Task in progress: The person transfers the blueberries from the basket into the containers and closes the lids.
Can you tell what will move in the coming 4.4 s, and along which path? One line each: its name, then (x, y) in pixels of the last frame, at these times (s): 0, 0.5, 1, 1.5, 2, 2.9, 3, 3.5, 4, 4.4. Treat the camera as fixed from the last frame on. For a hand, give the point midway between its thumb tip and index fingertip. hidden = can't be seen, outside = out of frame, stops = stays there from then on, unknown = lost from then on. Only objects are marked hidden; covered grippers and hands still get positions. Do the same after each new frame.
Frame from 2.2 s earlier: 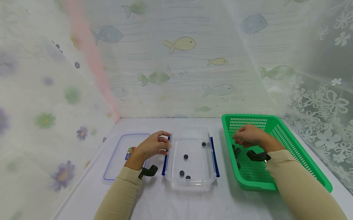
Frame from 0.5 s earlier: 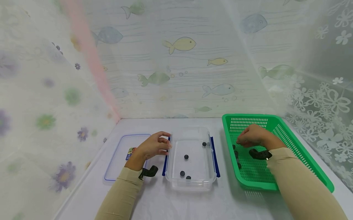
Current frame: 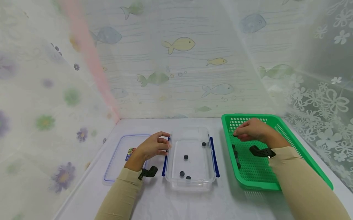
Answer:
dark blueberry: (234, 134) (228, 133) (215, 136) (204, 142) (192, 188) stops
right hand: (232, 133) (226, 131) (214, 134) (202, 140) (200, 140) (214, 137) (216, 136) (229, 138) (235, 144) (234, 148)

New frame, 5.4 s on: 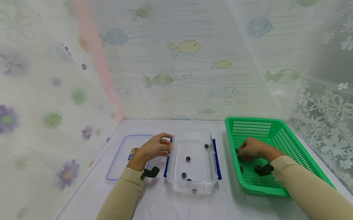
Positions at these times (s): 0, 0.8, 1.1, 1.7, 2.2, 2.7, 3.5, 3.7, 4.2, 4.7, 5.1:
dark blueberry: (238, 155) (239, 148) (241, 143) (238, 136) (220, 136) (207, 137) (175, 177) stops
right hand: (237, 156) (238, 148) (239, 143) (235, 136) (217, 135) (205, 135) (203, 138) (204, 138) (212, 138) (225, 139) (234, 144)

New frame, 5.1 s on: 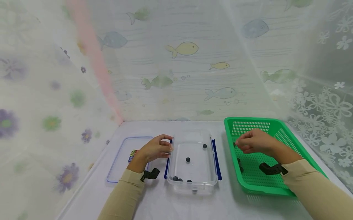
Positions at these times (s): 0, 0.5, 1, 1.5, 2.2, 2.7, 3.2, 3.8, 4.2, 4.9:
dark blueberry: (239, 161) (239, 161) (239, 161) (240, 160) (239, 156) (240, 147) (235, 143) (219, 140) (210, 141) (191, 178)
right hand: (234, 144) (235, 155) (237, 156) (236, 161) (237, 155) (238, 146) (233, 142) (218, 139) (209, 139) (205, 140)

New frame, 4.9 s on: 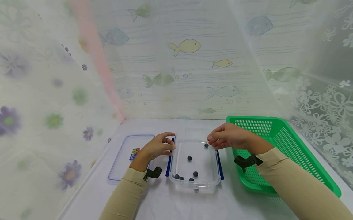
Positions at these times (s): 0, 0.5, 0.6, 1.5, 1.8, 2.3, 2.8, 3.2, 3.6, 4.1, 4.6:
dark blueberry: (236, 143) (236, 143) (236, 143) (236, 143) (236, 143) (237, 143) (237, 142) (243, 134) (245, 127) (242, 125) (238, 125)
right hand: (207, 139) (211, 136) (212, 135) (232, 129) (233, 135) (234, 140) (234, 140) (238, 132) (241, 126) (239, 124) (235, 123)

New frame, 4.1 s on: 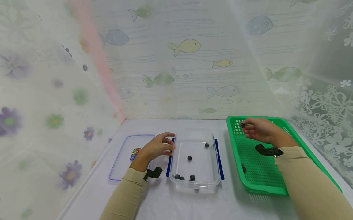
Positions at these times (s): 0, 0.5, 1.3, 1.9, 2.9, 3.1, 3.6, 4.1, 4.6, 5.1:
dark blueberry: (243, 125) (238, 125) (216, 132) (210, 138) (189, 161) stops
right hand: (239, 124) (235, 123) (215, 131) (208, 136) (215, 137) (220, 138) (233, 142) (241, 150) (244, 157) (240, 160)

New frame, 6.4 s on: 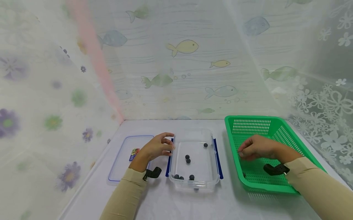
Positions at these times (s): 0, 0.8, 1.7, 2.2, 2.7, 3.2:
pale blueberry: (241, 154) (233, 141) (215, 140) (207, 140) (203, 162) (203, 162)
right hand: (238, 154) (230, 141) (212, 140) (206, 141) (207, 141) (216, 141)

